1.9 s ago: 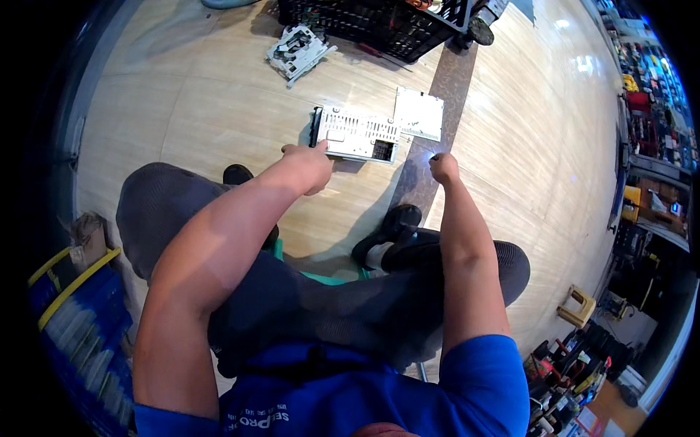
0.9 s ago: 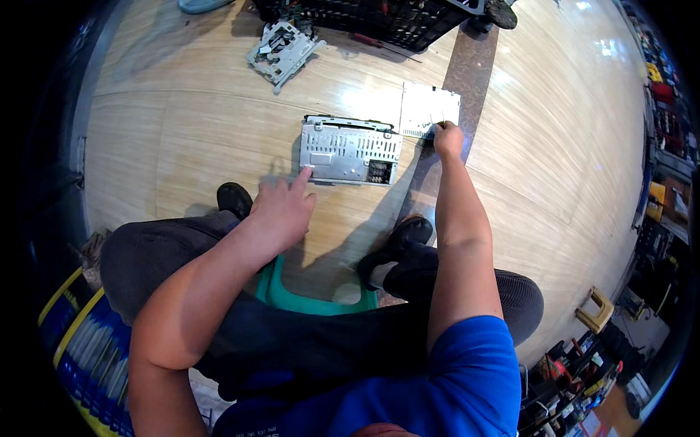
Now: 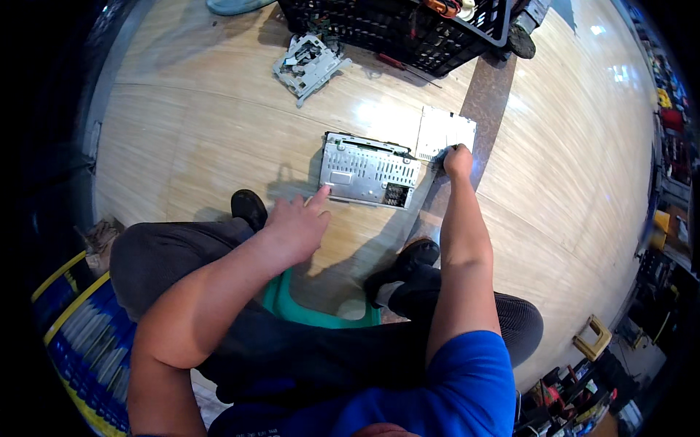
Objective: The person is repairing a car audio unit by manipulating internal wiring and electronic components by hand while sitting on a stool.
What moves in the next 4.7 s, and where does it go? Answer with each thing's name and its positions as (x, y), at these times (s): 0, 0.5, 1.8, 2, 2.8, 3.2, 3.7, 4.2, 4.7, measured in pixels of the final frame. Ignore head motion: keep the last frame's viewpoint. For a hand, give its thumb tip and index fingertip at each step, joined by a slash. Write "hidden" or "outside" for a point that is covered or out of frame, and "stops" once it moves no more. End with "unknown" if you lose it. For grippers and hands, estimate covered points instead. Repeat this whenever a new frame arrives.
silver car stereo chassis: (370, 172) (347, 202) stops
thin black wire piece: (452, 149) (440, 115) (387, 190) (392, 194) (387, 175) (372, 148) (344, 174) hidden hidden
short black wire piece: hidden hidden (373, 203) (381, 203) (368, 180) (351, 162) hidden hidden hidden
left hand: (311, 245)/(320, 216) (346, 206)/(353, 182) (371, 207)/(375, 212) (374, 204)/(378, 211) (360, 176)/(373, 194) (341, 151)/(350, 166) (312, 101)/(325, 98) (308, 103)/(317, 95) (314, 110)/(321, 100)
right hand: (453, 149)/(454, 150) (444, 93)/(438, 96) (376, 210)/(382, 201) (381, 212)/(388, 205) (370, 199)/(376, 190) (356, 167)/(359, 166) (341, 180)/(349, 177) (349, 176)/(352, 168) (348, 180)/(349, 172)

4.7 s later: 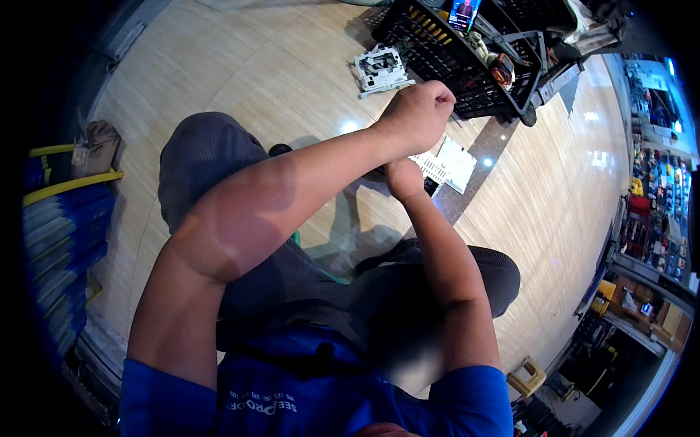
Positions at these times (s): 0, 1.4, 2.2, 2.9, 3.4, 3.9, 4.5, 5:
thin black wire piece: hidden hidden hidden hidden hidden hidden (409, 163) (435, 188)
left hand: (449, 106)/(446, 102) (452, 118)/(447, 111) (452, 124)/(447, 116) (451, 118)/(446, 110) unknown
right hand: (391, 166)/(391, 161) (385, 161)/(385, 162) (386, 161)/(391, 165) (388, 158)/(398, 166) (390, 167)/(389, 162) (386, 165)/(389, 163) (408, 168)/(411, 165) (443, 205)/(442, 193)

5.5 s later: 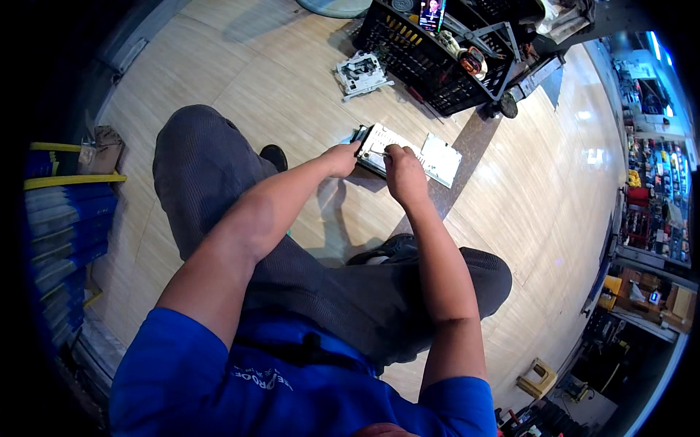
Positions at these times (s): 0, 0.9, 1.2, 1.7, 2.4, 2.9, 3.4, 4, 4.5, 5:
left hand: (353, 160)/(356, 142) (350, 165)/(364, 149) stops
right hand: (388, 157)/(389, 155) (385, 158)/(386, 156) (383, 160)/(383, 158) (378, 155)/(385, 154) (377, 151)/(381, 149) (383, 155)/(383, 152) (373, 152)/(381, 150) stops

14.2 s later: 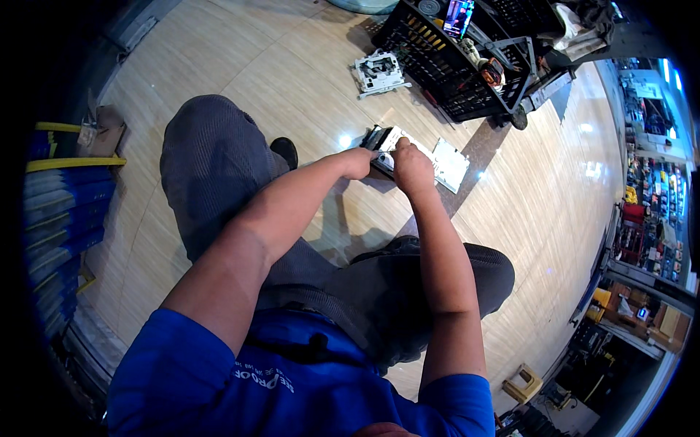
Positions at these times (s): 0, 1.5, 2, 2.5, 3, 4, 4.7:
thin black wire piece: (388, 151) (387, 150) (388, 150) (387, 151) (388, 151) (413, 167) (430, 179)
left hand: (361, 165)/(377, 154) (360, 167)/(378, 153) (360, 167)/(375, 155) (360, 167)/(376, 154) (360, 168)/(376, 154) (358, 173)/(377, 147) (355, 180)/(375, 150)
right hand: (398, 154)/(403, 151) (395, 152)/(402, 151) (398, 151)/(404, 148) (398, 152)/(403, 152) (390, 152)/(403, 152) (418, 174)/(420, 172) (432, 187)/(433, 184)

